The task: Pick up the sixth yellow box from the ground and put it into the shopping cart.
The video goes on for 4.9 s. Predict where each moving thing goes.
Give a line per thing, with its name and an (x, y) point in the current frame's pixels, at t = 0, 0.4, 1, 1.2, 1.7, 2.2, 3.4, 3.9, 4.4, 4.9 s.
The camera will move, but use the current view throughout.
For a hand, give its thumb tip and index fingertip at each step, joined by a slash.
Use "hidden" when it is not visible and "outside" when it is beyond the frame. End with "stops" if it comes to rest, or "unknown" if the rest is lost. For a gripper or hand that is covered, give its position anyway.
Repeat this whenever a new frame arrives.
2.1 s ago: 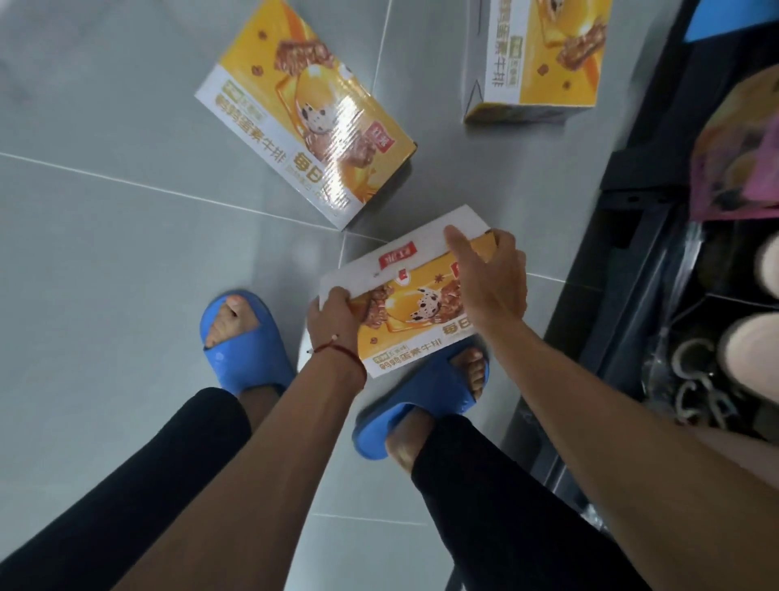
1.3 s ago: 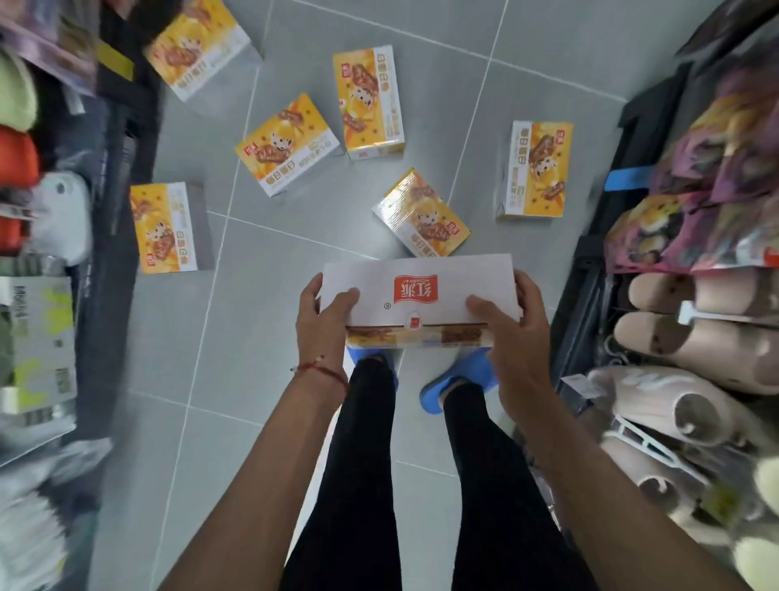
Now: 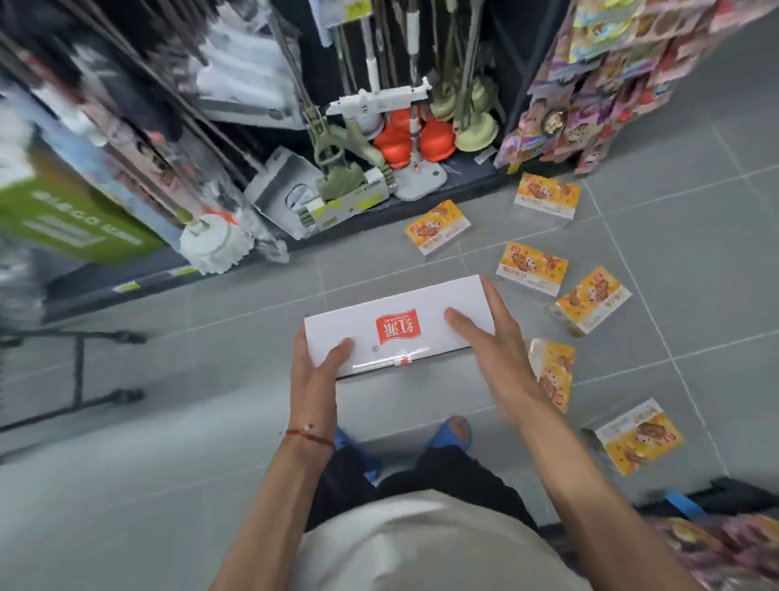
yellow and white snack box: (399, 325) (167, 381) outside outside outside outside outside outside outside outside
left hand: (353, 343)/(326, 319) (117, 415)/(98, 394) outside outside outside outside outside outside outside outside
right hand: (450, 309)/(471, 277) (200, 350)/(216, 313) outside outside outside outside outside outside outside outside

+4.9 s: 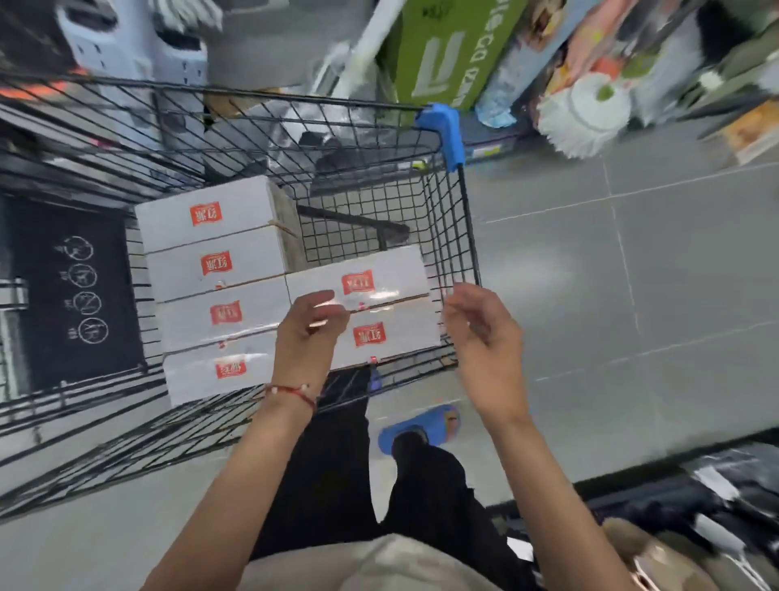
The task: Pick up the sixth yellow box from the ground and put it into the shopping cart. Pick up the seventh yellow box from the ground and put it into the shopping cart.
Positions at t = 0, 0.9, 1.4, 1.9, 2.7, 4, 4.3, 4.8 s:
left hand: (341, 320)/(338, 296) outside outside outside outside outside outside outside
right hand: (451, 314)/(452, 296) outside outside outside outside outside outside outside

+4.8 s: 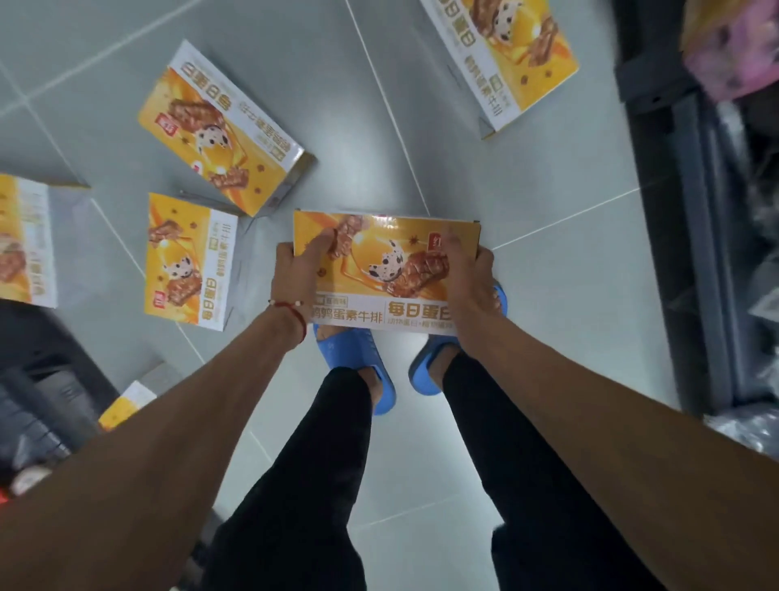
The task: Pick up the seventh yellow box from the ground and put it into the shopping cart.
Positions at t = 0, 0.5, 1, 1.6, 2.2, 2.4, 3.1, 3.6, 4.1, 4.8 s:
yellow and white snack box: (386, 271) (327, 495) hidden hidden hidden hidden outside outside outside outside
left hand: (330, 226)/(316, 249) outside/(133, 388) unknown
right hand: (452, 230)/(460, 247) (551, 443)/(586, 434) unknown

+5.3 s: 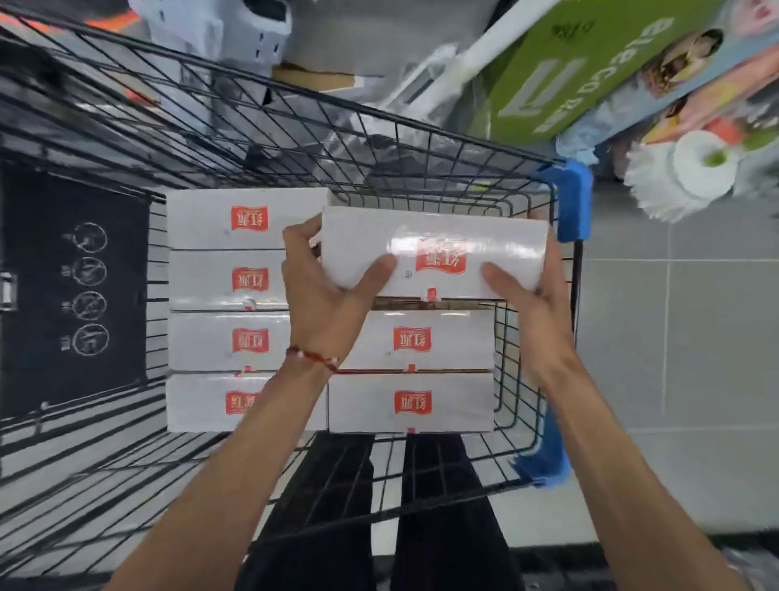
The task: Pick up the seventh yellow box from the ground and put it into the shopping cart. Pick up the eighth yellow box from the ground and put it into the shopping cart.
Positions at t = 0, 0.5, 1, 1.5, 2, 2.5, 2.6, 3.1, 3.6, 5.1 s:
yellow and white snack box: (435, 255) (435, 269) (412, 282) (409, 286) (405, 284) (405, 284) (405, 284) (405, 284) hidden hidden
left hand: (389, 262)/(327, 229) (399, 271)/(343, 245) (382, 292)/(331, 268) (379, 301)/(349, 258) (430, 341)/(404, 288) outside/(768, 556) outside outside outside outside
right hand: (487, 273)/(524, 222) (481, 277)/(524, 237) (444, 283)/(491, 248) (444, 293)/(475, 267) (511, 364)/(514, 337) outside outside outside outside outside

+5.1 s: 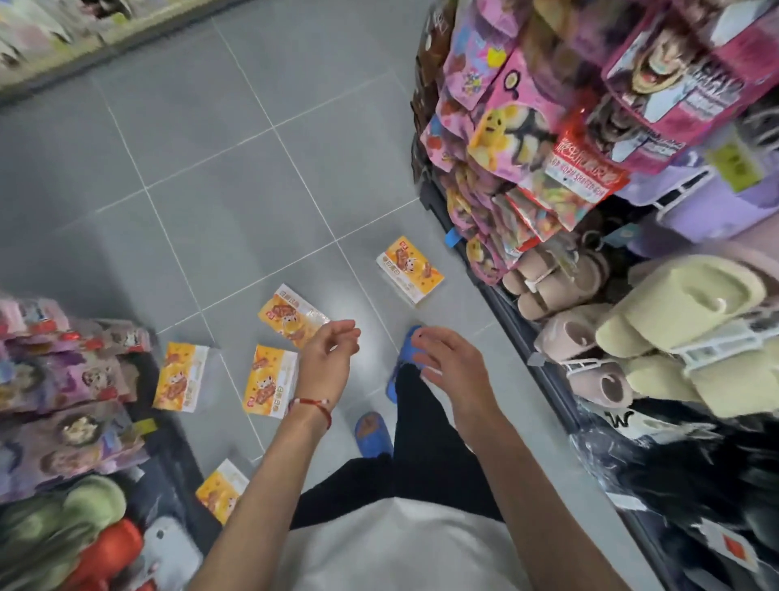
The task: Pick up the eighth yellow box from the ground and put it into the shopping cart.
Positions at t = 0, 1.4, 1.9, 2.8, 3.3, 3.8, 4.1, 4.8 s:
yellow and white snack box: (410, 269) (410, 269) (406, 274) (378, 266) (376, 248) (388, 232) (391, 268) (526, 539)
left hand: (350, 337)/(357, 326) (388, 265)/(374, 265) (390, 271)/(381, 264) (357, 260)/(345, 264) (347, 231)/(323, 236) (339, 179)/(346, 204) (350, 198)/(359, 220) (559, 494)/(547, 454)
right hand: (420, 342)/(417, 334) (419, 276)/(422, 290) (409, 283)/(421, 292) (388, 280)/(418, 270) (391, 268)/(412, 252) (437, 216)/(443, 227) (450, 264)/(454, 275) outside

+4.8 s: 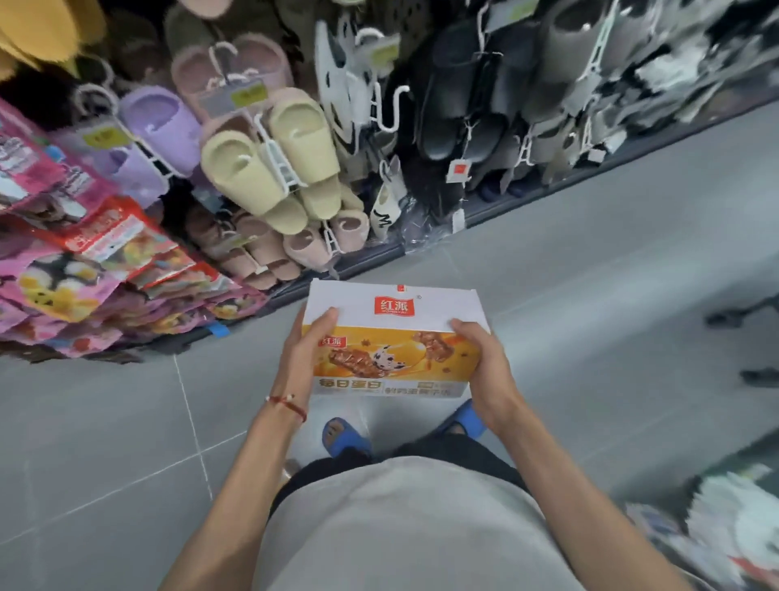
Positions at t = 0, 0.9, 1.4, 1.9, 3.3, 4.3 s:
yellow and white snack box: (394, 338) outside outside outside outside outside
left hand: (341, 314)/(338, 307) outside/(766, 188) outside outside outside outside
right hand: (448, 327)/(437, 324) outside outside outside outside outside

